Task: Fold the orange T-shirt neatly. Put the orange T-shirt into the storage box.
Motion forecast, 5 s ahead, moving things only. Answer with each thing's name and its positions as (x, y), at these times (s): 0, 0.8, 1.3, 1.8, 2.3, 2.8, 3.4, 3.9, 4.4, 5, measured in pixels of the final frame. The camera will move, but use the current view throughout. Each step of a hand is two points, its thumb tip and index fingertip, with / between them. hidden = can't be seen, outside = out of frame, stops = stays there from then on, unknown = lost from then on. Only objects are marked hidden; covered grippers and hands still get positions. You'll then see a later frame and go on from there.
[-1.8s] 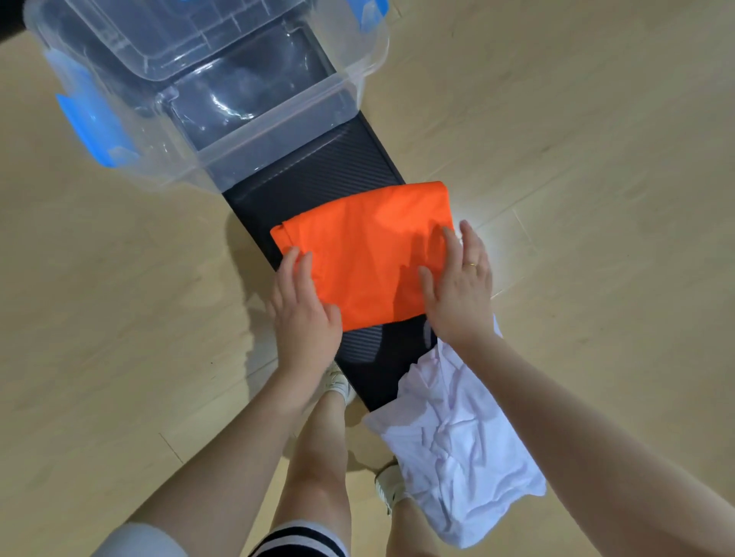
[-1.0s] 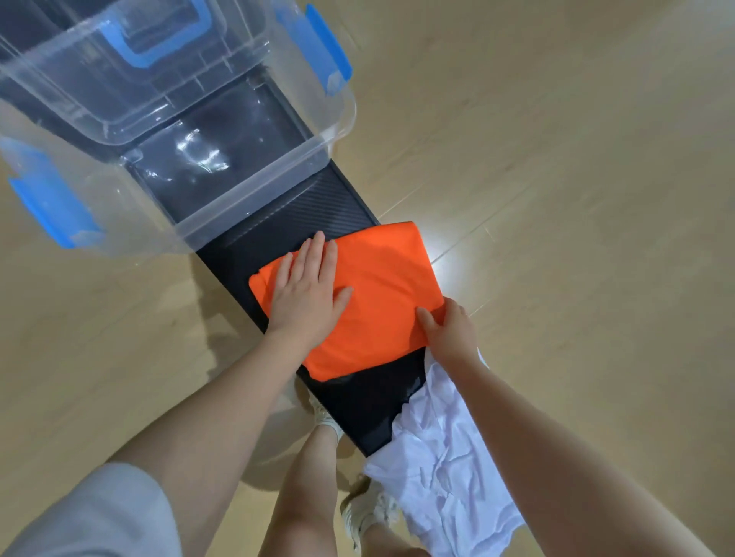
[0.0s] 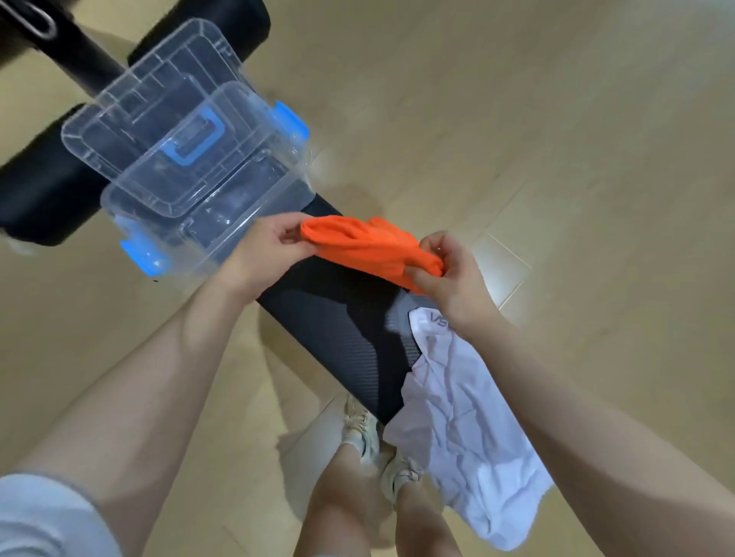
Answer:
orange T-shirt: (370, 247) (352, 319) (359, 312) (360, 315) (361, 316) (283, 321) (128, 173) (227, 180) (244, 195) (249, 197)
left hand: (322, 245)/(333, 229) (320, 294)/(323, 297) (332, 290)/(330, 268) (345, 316)/(331, 284) (328, 314)/(314, 319) (257, 296)/(268, 300) (16, 135)/(19, 132) (152, 126)/(151, 117) (177, 128)/(191, 133) (118, 106)/(139, 114)
right hand: (407, 273)/(419, 258) (381, 312)/(388, 318) (388, 297)/(402, 292) (358, 330)/(367, 304) (344, 363)/(346, 315) (293, 346)/(293, 298) (116, 154)/(166, 119) (232, 163)/(262, 161) (232, 201)/(265, 172) (198, 181)/(231, 178)

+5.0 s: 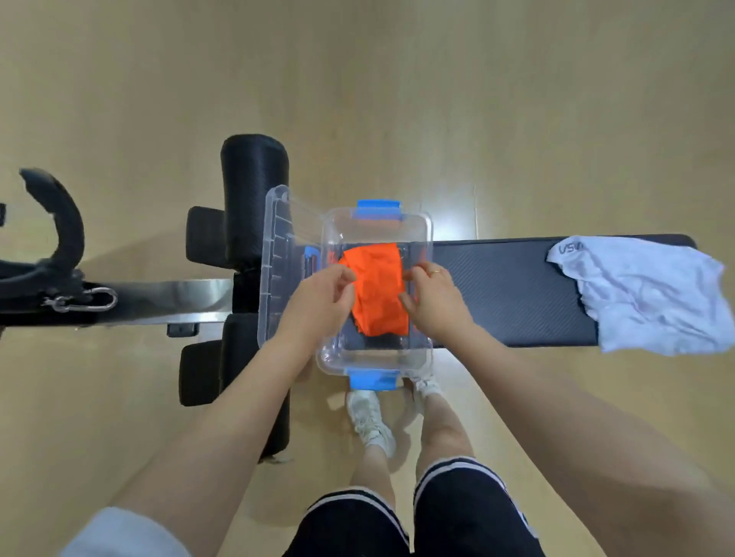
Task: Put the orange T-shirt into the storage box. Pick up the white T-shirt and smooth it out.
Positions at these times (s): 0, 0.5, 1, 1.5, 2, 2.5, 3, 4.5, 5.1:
white T-shirt: (649, 293) (649, 293) (634, 288) (612, 289) outside outside outside outside outside
left hand: (351, 284)/(358, 279) (622, 306)/(616, 307) (696, 288)/(688, 288) (668, 307)/(663, 306) outside outside outside outside outside
right hand: (402, 292)/(408, 273) (663, 326)/(657, 311) (728, 317)/(720, 307) (712, 316)/(709, 320) outside outside outside outside outside

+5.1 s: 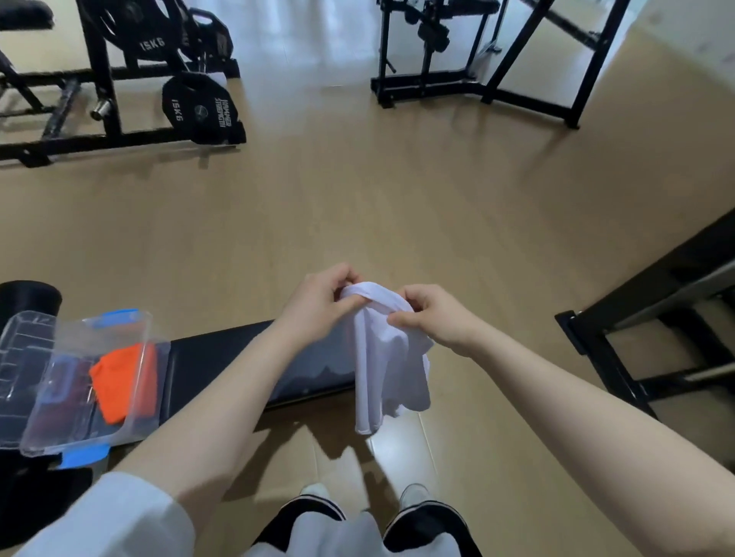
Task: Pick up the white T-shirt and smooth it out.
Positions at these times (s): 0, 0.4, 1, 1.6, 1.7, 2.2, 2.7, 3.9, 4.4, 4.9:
white T-shirt: (387, 356) (384, 343) (386, 326) (391, 302) (385, 291) (427, 353) (435, 340) (481, 408) (420, 467) (414, 378)
left hand: (366, 294)/(362, 294) (346, 279)/(338, 284) (361, 277)/(358, 283) (367, 191)/(370, 195) (349, 196)/(355, 196) (419, 330)/(415, 336) (433, 258)/(445, 267) (451, 312)/(455, 317) (383, 371)/(400, 380) (368, 309)/(384, 308)
right hand: (389, 320)/(400, 319) (431, 287)/(434, 296) (445, 249)/(443, 251) (405, 331)/(418, 338) (405, 311)/(412, 325) (426, 274)/(438, 278) (457, 287)/(456, 279) (474, 326)/(452, 308) (405, 412)/(412, 370) (418, 337)/(407, 348)

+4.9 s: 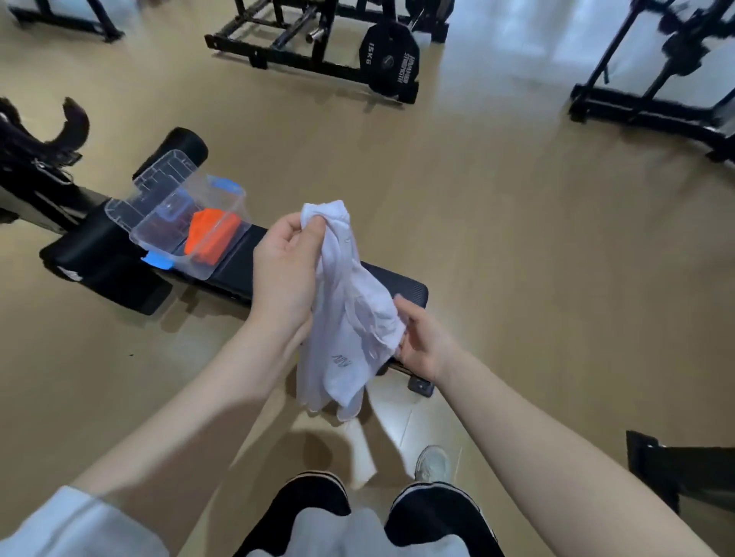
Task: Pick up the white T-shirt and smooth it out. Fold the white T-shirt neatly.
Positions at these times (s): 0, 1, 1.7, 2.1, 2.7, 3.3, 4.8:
white T-shirt: (345, 316) (441, 331) (342, 298) (331, 295) (325, 308) (310, 309) (325, 307)
left hand: (319, 217)/(330, 222) (343, 267)/(345, 275) (241, 266)/(241, 269) (220, 278)/(223, 285) (327, 275)/(331, 274) (372, 302)/(353, 280) (243, 270)/(231, 265)
right hand: (388, 299)/(372, 302) (430, 218)/(421, 206) (315, 210)/(307, 209) (290, 218)/(285, 218) (350, 241)/(348, 246) (387, 276)/(392, 280) (293, 241)/(289, 238)

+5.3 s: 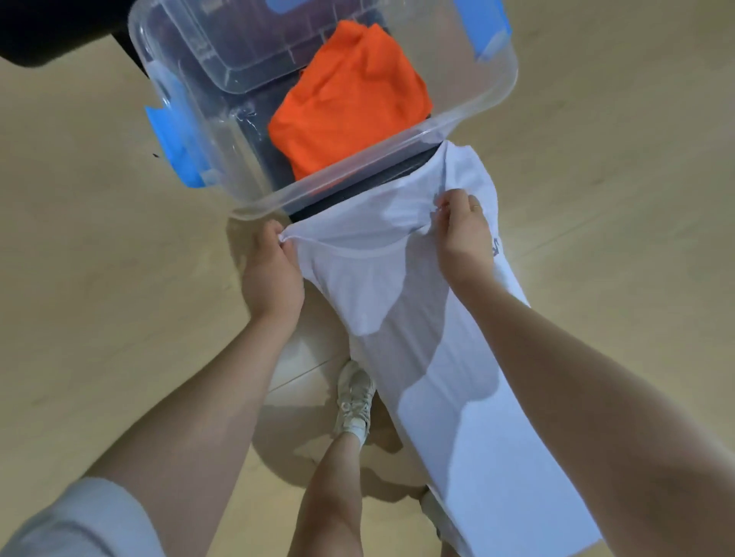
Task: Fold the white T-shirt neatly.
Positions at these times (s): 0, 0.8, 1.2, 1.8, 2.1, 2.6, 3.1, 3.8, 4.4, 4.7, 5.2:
white T-shirt: (442, 350) (436, 345) (456, 348) (456, 348) (456, 348) (448, 391) (490, 448) (481, 379) (492, 392) (491, 398) (485, 386)
left hand: (283, 236)/(274, 227) (417, 296)/(402, 247) (410, 432)/(407, 436) (361, 415)/(362, 400) (363, 366)/(373, 361) (347, 398)/(362, 391) (424, 426)/(412, 394) (473, 402)/(482, 369) (404, 454)/(435, 467) (454, 480)/(446, 461) (458, 419)/(491, 384)
right hand: (444, 210)/(444, 200) (528, 353)/(539, 323) (503, 528)/(493, 513) (423, 534)/(421, 515) (425, 485)/(430, 475) outside/(441, 520) outside outside/(555, 553) outside outside outside/(575, 556)

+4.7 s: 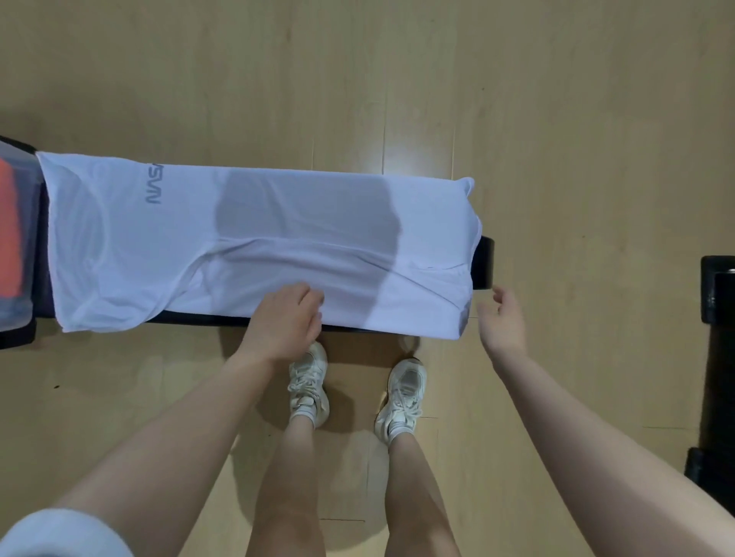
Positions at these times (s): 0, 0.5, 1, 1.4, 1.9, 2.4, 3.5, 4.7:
white T-shirt: (270, 245) (267, 243) (260, 242) (243, 239) (272, 256) (263, 247) (250, 234) (264, 241)
left hand: (315, 316)/(311, 312) (290, 281)/(271, 237) (218, 275)/(190, 244) (195, 244)/(180, 205) (220, 150)/(223, 167) (241, 170)/(233, 176) (202, 204)/(192, 203) (345, 239)/(356, 236)
right hand: (479, 302)/(488, 287) (466, 258)/(473, 251) (301, 296)/(302, 258) (283, 227)/(310, 205) (308, 171)/(312, 182) (300, 177)/(307, 175) (370, 232)/(347, 216) (509, 261)/(489, 236)

